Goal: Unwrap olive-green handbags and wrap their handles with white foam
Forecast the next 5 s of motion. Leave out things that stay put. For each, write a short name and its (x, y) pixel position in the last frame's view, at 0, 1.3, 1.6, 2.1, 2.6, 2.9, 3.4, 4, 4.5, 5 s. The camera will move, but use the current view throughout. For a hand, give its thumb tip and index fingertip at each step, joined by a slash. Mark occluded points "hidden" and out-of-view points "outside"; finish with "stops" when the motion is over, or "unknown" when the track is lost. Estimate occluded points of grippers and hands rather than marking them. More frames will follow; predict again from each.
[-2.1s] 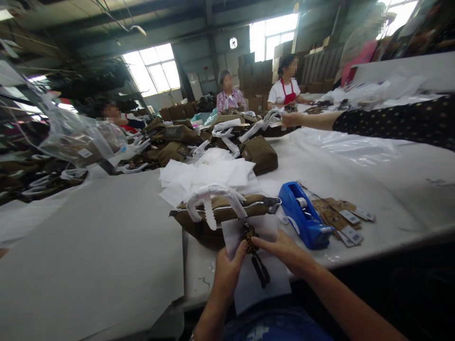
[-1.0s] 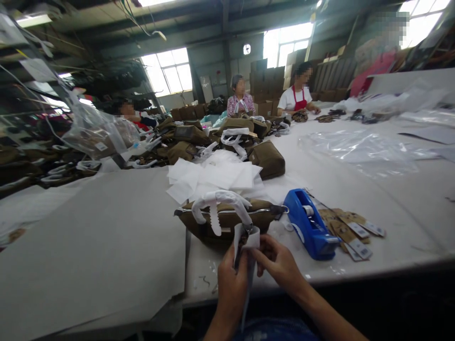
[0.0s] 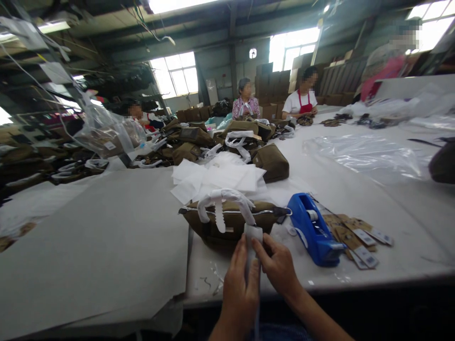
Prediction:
white foam sheet: (252, 258) (249, 265) (250, 266) (249, 267) (248, 269) (247, 266) (250, 268) stops
left hand: (252, 260)/(245, 237) (254, 247)/(249, 240) (255, 246)/(248, 238) (254, 248)/(248, 239) (254, 249)/(252, 241) (252, 250)/(252, 243) (254, 252)/(254, 246) (258, 247)/(254, 241) (258, 247)/(254, 243) (254, 251)/(251, 246)
right hand: (251, 240)/(255, 252) (347, 233)/(342, 233) (347, 257)/(340, 259) (336, 277)/(333, 274) (254, 238)/(257, 247) (254, 235)/(265, 247) (270, 237)/(268, 247) (252, 234)/(255, 225) (258, 285)/(257, 278) (253, 282)/(254, 285)

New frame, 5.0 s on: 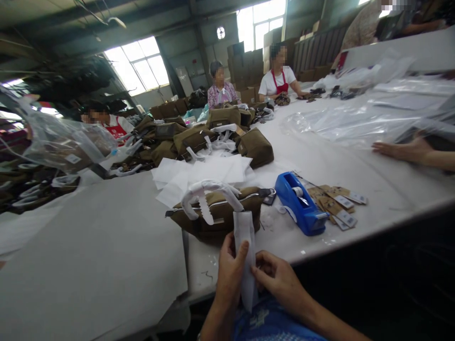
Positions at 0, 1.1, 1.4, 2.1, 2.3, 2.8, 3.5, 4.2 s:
left hand: (245, 240)/(243, 235) (245, 268)/(242, 260) (248, 266)/(243, 259) (250, 268)/(246, 258) (248, 270)/(243, 258) (246, 269)/(242, 256) (246, 268)/(234, 250) (251, 266)/(232, 248)
right hand: (249, 268)/(250, 270) (327, 205)/(324, 205) (329, 221)/(327, 224) (250, 265)/(253, 274) (244, 263)/(253, 271) (261, 254)/(259, 250) (257, 258)/(251, 245) (250, 267)/(246, 250)

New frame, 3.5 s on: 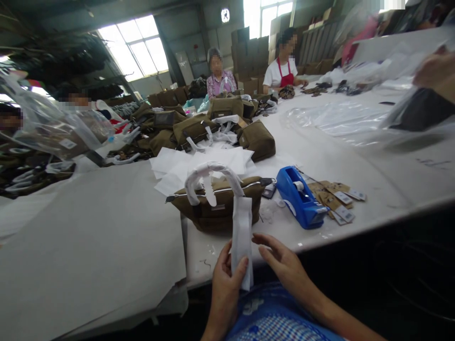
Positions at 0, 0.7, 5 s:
right hand: (258, 247)/(251, 235) (250, 255)/(245, 239) unknown

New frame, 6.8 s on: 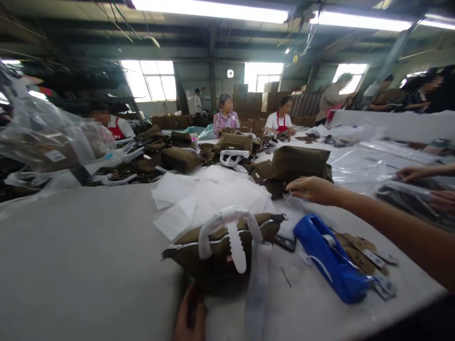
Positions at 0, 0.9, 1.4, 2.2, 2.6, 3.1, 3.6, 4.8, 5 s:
olive-green handbag: (220, 254) (214, 234) stops
brown paper hang tag with barcode: hidden hidden hidden hidden hidden (364, 233) (372, 234) (417, 327) hidden
left hand: (199, 298)/(195, 285) (357, 263)/(360, 257) (361, 226)/(369, 226) (364, 230)/(354, 228) (364, 228)/(354, 227) (360, 226)/(352, 222) (367, 240)/(358, 237) (327, 332)/outside (310, 340)/outside
right hand: (292, 194)/(285, 191) (380, 243)/(366, 235) (363, 232)/(362, 230) (377, 223)/(369, 225) (377, 228)/(369, 228) (377, 239)/(368, 236) (401, 231)/(395, 236) (375, 307)/(359, 299) (330, 339)/(312, 312)

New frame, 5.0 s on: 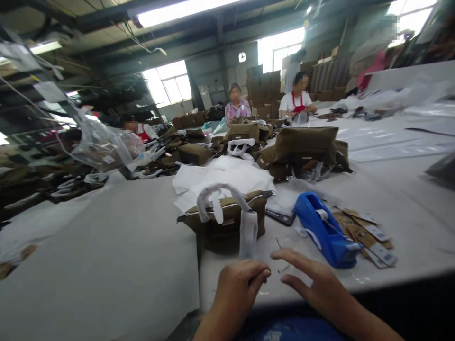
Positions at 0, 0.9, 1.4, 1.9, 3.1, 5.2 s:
olive-green handbag: (224, 221) (238, 236) (233, 239) (223, 237) stops
left hand: (268, 272)/(271, 279) (213, 235)/(228, 226) (197, 244)/(199, 239) (204, 245)/(202, 247) (226, 249)/(231, 244) (232, 247)/(234, 243)
right hand: (283, 272)/(275, 257) (226, 232)/(221, 233) (245, 245)/(236, 235) (246, 241)/(238, 240) (238, 238)/(237, 237) (241, 240)/(233, 240)

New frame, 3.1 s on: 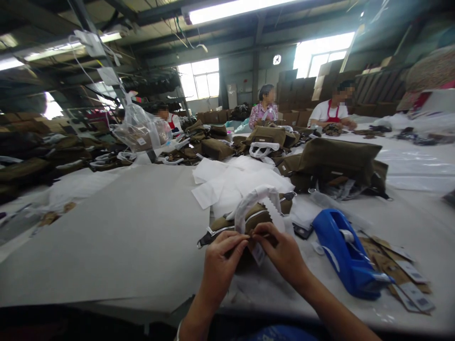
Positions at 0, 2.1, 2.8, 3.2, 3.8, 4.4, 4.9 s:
olive-green handbag: (245, 237) (245, 237) (247, 232) (261, 253) (257, 244) (258, 247) (257, 248)
white foam sheet: (290, 228) (290, 228) (290, 228) (290, 228) (261, 217) (261, 229) (262, 237)
left hand: (245, 242)/(251, 238) (248, 242)/(250, 240) (222, 242)/(206, 228) (222, 239)/(224, 252) (253, 231)/(254, 218) (257, 248)/(255, 229) (253, 244)/(252, 228)
right hand: (256, 235)/(255, 234) (257, 238)/(249, 236) (289, 218)/(286, 208) (291, 222)/(290, 214) (254, 232)/(253, 213) (257, 210)/(253, 190) (252, 218)/(253, 205)

